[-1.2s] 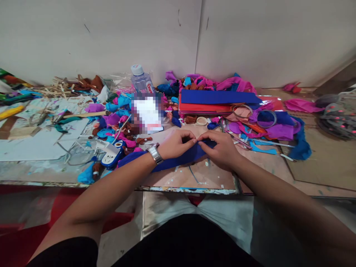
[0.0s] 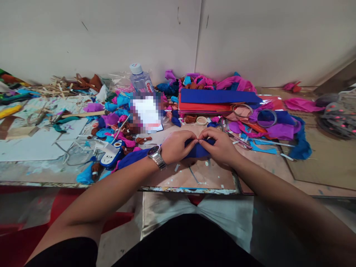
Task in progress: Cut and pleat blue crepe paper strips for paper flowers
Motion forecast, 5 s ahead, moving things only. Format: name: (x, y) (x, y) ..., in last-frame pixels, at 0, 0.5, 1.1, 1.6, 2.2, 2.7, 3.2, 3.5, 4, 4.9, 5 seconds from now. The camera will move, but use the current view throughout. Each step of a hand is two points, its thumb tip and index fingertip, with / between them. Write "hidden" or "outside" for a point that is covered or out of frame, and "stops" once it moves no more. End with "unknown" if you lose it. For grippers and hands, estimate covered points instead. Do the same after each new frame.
blue crepe paper strip: (190, 154) (192, 154) (192, 154) (189, 156) (187, 157) (195, 152) (196, 151) (197, 152) (195, 151) (185, 159) (182, 159)

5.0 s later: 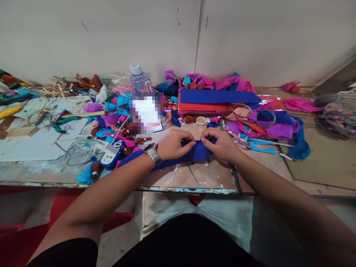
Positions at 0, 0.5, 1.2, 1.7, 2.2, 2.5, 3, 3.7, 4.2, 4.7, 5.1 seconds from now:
blue crepe paper strip: (181, 159) (178, 160) (176, 160) (177, 158) (176, 162) (176, 161) (176, 162) (181, 160) (193, 157) stops
left hand: (195, 144)/(193, 144) (191, 143)/(191, 144) (186, 147)/(193, 150) (183, 142)/(190, 145) (196, 145)/(197, 147) (195, 141)/(193, 148) (195, 143)/(192, 147) (194, 144)/(193, 148) (196, 147)/(197, 148) stops
right hand: (203, 140)/(202, 142) (202, 144)/(199, 143) (200, 146)/(195, 145) (203, 141)/(197, 140) (200, 143)/(195, 143) (200, 143)/(194, 143) (199, 144)/(195, 142) (199, 145)/(197, 145) (199, 145)/(199, 148) stops

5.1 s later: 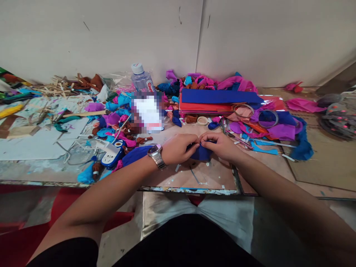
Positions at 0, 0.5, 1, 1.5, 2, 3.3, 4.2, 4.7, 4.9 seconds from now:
blue crepe paper strip: (195, 155) (194, 154) (193, 154) (180, 160) (179, 162) (182, 159) (189, 150) (186, 149) (186, 147)
left hand: (198, 147)/(198, 148) (199, 147)/(198, 148) (197, 146)/(195, 149) (195, 148)/(194, 151) (190, 151)/(195, 153) (192, 153)/(193, 152) (184, 146)/(192, 142) (181, 142)/(183, 142) (181, 142)/(184, 141)
right hand: (201, 144)/(200, 147) (201, 144)/(201, 146) (200, 147)/(198, 145) (201, 146)/(197, 144) (202, 146)/(197, 146) (199, 147)/(197, 148) (197, 147)/(196, 144) (199, 145)/(196, 140) (200, 144)/(197, 141)

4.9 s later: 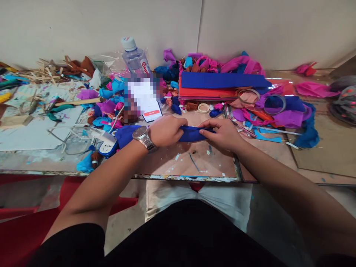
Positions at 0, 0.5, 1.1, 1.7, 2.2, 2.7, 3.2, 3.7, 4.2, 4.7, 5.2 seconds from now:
blue crepe paper strip: (186, 136) (186, 139) (171, 150) (172, 151) (169, 150) (169, 150) (169, 150) (173, 149) (192, 141) (193, 141) (179, 141)
left hand: (180, 130)/(184, 129) (191, 128)/(187, 135) (193, 135)/(190, 140) (193, 135)/(190, 140) (194, 131)/(192, 138) (195, 133)/(190, 139) (196, 132)/(192, 138) (196, 132)/(195, 134) (197, 130)/(197, 131) (195, 132)/(196, 133) (190, 127)/(189, 131)

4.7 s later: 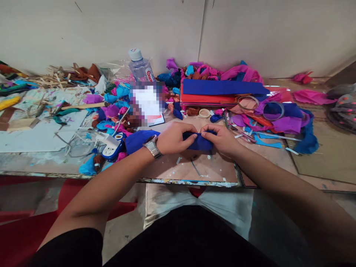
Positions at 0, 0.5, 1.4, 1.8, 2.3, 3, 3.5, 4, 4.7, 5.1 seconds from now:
blue crepe paper strip: (194, 145) (180, 145) (175, 148) (174, 146) (175, 151) (172, 154) (171, 153) (170, 153) (190, 150) (190, 150)
left hand: (196, 137)/(197, 137) (191, 132)/(190, 136) (187, 138)/(183, 143) (180, 131)/(185, 137) (192, 139)/(189, 143) (193, 143)/(191, 145) (192, 140)/(191, 142) (195, 140)/(194, 141) (197, 139)/(196, 140) (197, 140)/(196, 140)
right hand: (200, 134)/(201, 136) (203, 133)/(204, 134) (206, 132)/(206, 134) (206, 133)/(206, 134) (199, 143)/(195, 139) (199, 144)/(197, 145) (199, 142)/(195, 140) (198, 142)/(196, 140) (200, 139)/(198, 140) (202, 137)/(201, 138)

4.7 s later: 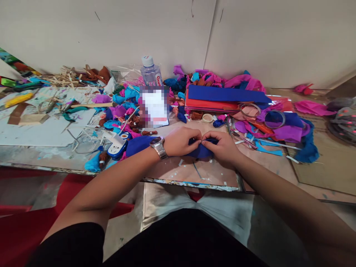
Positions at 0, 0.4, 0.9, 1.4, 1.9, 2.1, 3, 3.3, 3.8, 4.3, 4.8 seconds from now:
blue crepe paper strip: (194, 153) (194, 153) (185, 154) (178, 155) (175, 155) (175, 154) (190, 147) (188, 152) (180, 153) stops
left hand: (201, 143)/(199, 143) (200, 143)/(200, 143) (198, 144)/(196, 146) (197, 146)/(194, 149) (194, 144)/(194, 149) (192, 144)/(195, 148) (188, 140)/(191, 140) (192, 143)/(195, 146) (197, 140)/(193, 145) stops

